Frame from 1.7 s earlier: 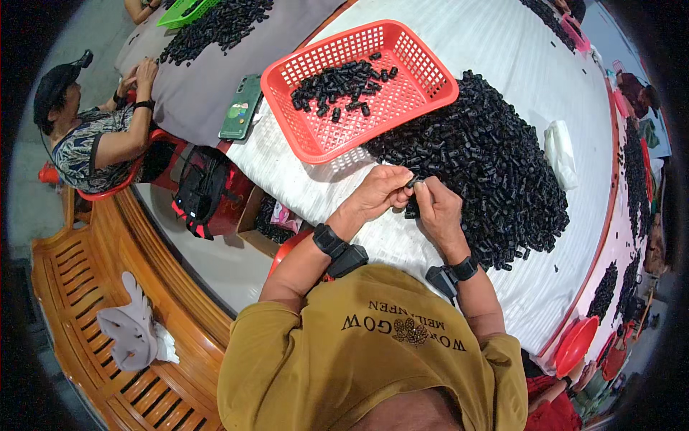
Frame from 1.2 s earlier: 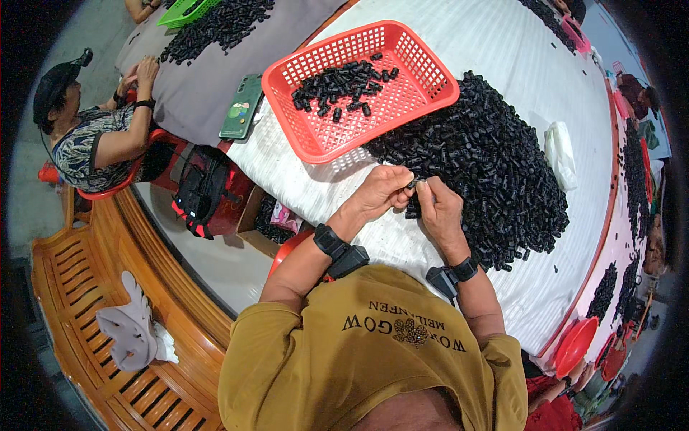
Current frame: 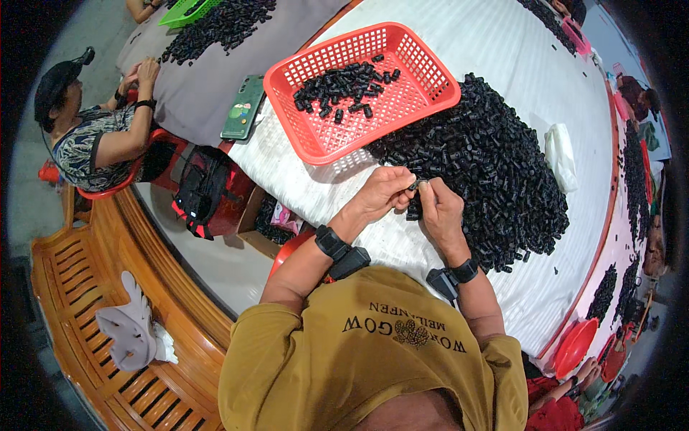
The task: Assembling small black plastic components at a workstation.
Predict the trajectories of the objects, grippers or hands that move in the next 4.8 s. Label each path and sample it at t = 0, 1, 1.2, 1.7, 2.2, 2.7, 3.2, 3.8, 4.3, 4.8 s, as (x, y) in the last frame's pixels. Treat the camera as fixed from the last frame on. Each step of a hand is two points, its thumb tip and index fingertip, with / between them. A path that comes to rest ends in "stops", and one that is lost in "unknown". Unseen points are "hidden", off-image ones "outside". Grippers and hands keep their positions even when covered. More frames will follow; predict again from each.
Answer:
left hand: (412, 174)/(412, 185) (411, 174)/(409, 185) (411, 173)/(409, 184) (409, 172)/(411, 183) (404, 167)/(404, 179) (399, 168)/(400, 164) (403, 181)/(401, 172) (412, 179)/(417, 179) (411, 177)/(414, 183) (406, 172)/(410, 182)

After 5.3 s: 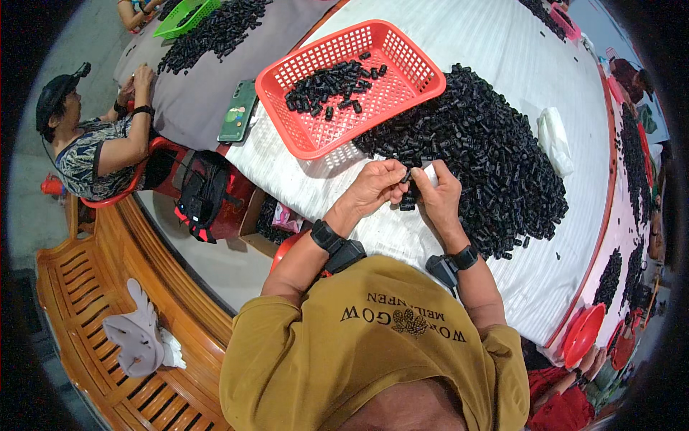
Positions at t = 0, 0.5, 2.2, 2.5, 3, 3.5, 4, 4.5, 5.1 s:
small white hand tool: (430, 172) (427, 173) (417, 171) (417, 172) (414, 174) (416, 171) (421, 170) (431, 167) (428, 168)
left hand: (402, 168)/(403, 176) (400, 167)/(403, 173) (399, 162)/(404, 174) (399, 163)/(403, 175) (401, 164)/(402, 177) (400, 163)/(402, 175) (400, 164)/(399, 175) (390, 159)/(393, 156) (398, 166)/(391, 160)
right hand: (413, 172)/(423, 179) (411, 172)/(422, 178) (415, 174)/(422, 182) (415, 174)/(422, 182) (413, 177)/(420, 185) (415, 174)/(422, 183) (418, 171)/(423, 180) (429, 168)/(426, 178) (425, 171)/(425, 178)

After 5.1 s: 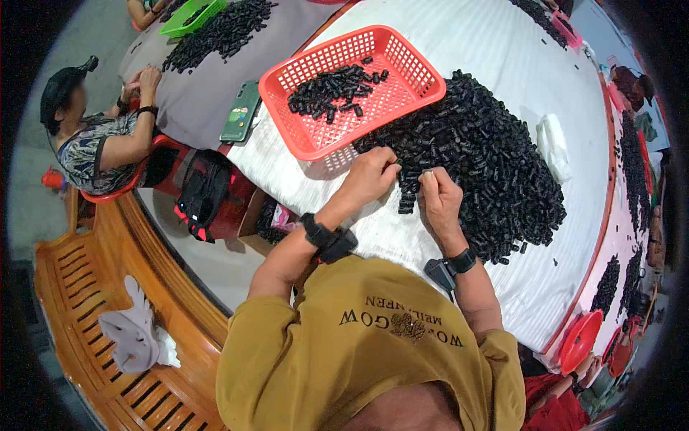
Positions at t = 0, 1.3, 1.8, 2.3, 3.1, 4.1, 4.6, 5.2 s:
small white hand tool: (427, 172) (424, 180) (425, 180) (427, 179) (417, 174) (414, 176) (414, 179) (426, 177)
left hand: (398, 170)/(391, 164) (401, 169)/(405, 179) (401, 170)/(405, 178) (402, 171)/(406, 177) (399, 165)/(405, 176) (400, 167)/(404, 178) (401, 168)/(402, 179) (402, 171)/(408, 170)
right hand: (424, 175)/(424, 183) (409, 180)/(419, 183) stops

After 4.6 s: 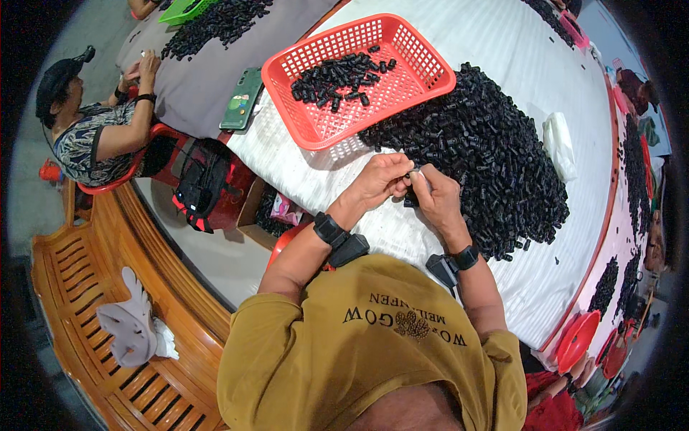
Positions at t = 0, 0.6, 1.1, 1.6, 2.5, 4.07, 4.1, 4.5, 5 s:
right hand: (417, 174)/(423, 182) (419, 170)/(426, 174) (428, 166)/(427, 176) (423, 167)/(426, 176) (421, 168)/(425, 178) (422, 168)/(427, 178) (422, 168)/(427, 178) (421, 169)/(428, 180) (417, 171)/(422, 180)

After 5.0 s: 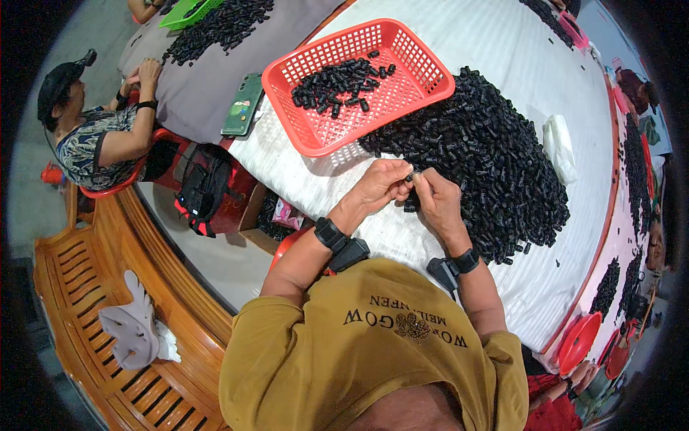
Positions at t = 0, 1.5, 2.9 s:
small black plastic component: (411, 176) (412, 173) (375, 120)
small white hand tool: (420, 173) (423, 172) (436, 177)
left hand: (408, 165)/(412, 177) (407, 163)/(412, 176) (374, 124)/(376, 126)

